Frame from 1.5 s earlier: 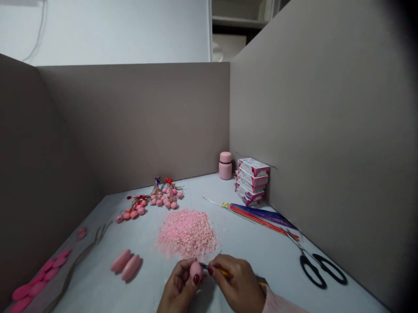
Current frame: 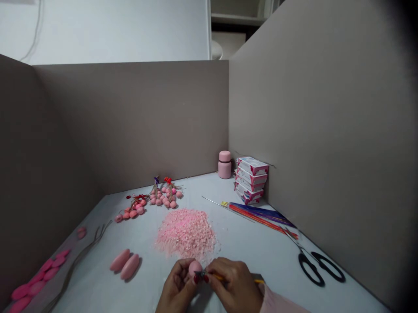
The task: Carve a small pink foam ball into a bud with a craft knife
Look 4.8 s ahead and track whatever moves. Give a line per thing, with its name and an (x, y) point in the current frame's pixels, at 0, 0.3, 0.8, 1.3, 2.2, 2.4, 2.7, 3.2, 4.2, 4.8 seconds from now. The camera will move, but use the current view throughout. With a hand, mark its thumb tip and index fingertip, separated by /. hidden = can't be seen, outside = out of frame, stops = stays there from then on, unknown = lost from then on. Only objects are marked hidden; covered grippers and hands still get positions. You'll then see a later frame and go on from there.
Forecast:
yellow craft knife: (220, 277) (220, 275) (220, 277) (225, 268) (223, 270) (223, 271) (220, 275) (221, 275) (226, 266) (225, 266)
right hand: (208, 276)/(207, 284) (208, 273)/(207, 283) (208, 275)/(206, 283) (212, 264)/(211, 274) (211, 268)/(210, 277) (211, 266)/(210, 276) (209, 273)/(207, 282) (210, 270)/(208, 278) (213, 264)/(211, 273) (213, 264)/(212, 274)

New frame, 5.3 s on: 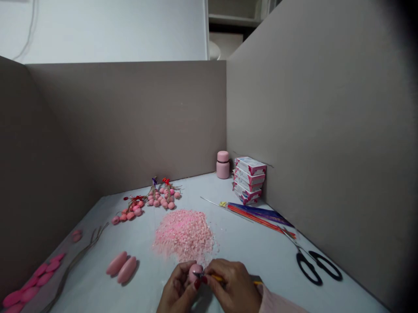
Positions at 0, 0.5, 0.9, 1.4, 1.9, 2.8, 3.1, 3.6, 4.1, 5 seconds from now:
yellow craft knife: (219, 278) (219, 277) (223, 267) (219, 278) (223, 268) (224, 265) (220, 276) (224, 265) stops
right hand: (207, 274)/(206, 282) (207, 275)/(206, 285) (211, 262)/(211, 273) (206, 275)/(205, 284) (211, 263)/(210, 274) (212, 262)/(211, 273) (208, 271)/(206, 281) (212, 261)/(211, 273) stops

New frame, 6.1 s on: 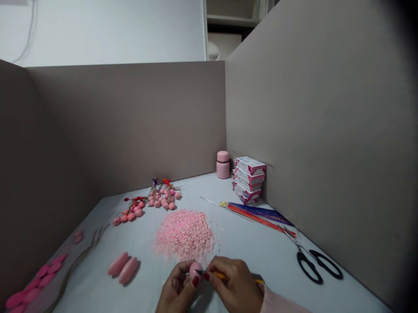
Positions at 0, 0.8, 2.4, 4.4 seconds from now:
yellow craft knife: (221, 276) (223, 270) (222, 268) (225, 264)
left hand: (198, 274)/(198, 268) (196, 275)/(200, 270) (191, 269)/(191, 261) (192, 274)/(195, 255)
right hand: (210, 272)/(209, 281) (211, 266)/(211, 276) (210, 264)/(209, 275) (213, 259)/(213, 266)

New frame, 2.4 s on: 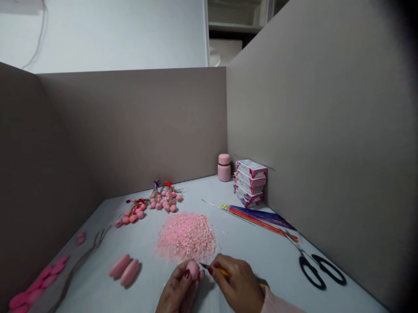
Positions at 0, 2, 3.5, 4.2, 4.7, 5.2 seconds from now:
small pink foam ball: (193, 270) (200, 282) (191, 267) (194, 268) (193, 272) (191, 266)
yellow craft knife: (224, 272) (227, 268) (219, 274) (221, 267) (217, 278) (217, 275)
right hand: (212, 268)/(211, 278) (215, 263)/(215, 270) (208, 269)/(207, 278) (209, 263)/(208, 272) (206, 274)/(204, 283) (206, 271)/(205, 279)

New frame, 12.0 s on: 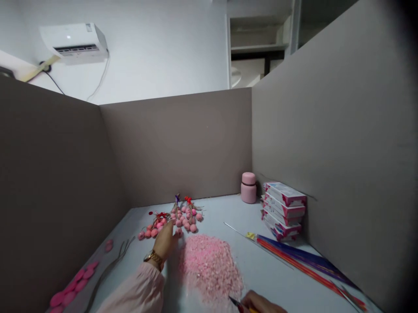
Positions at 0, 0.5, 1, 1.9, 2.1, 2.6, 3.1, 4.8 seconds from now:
yellow craft knife: hidden outside outside outside outside outside outside (276, 300)
oblong pink foam piece: (149, 297) (149, 297) (149, 297) outside outside stops
oblong pink foam piece: (140, 286) (140, 286) (140, 286) (140, 286) (140, 286) (140, 286) (144, 285) (159, 312)
left hand: (180, 227)/(179, 220) outside outside/(163, 307) outside/(189, 308) outside outside (141, 287)/(145, 279) unknown

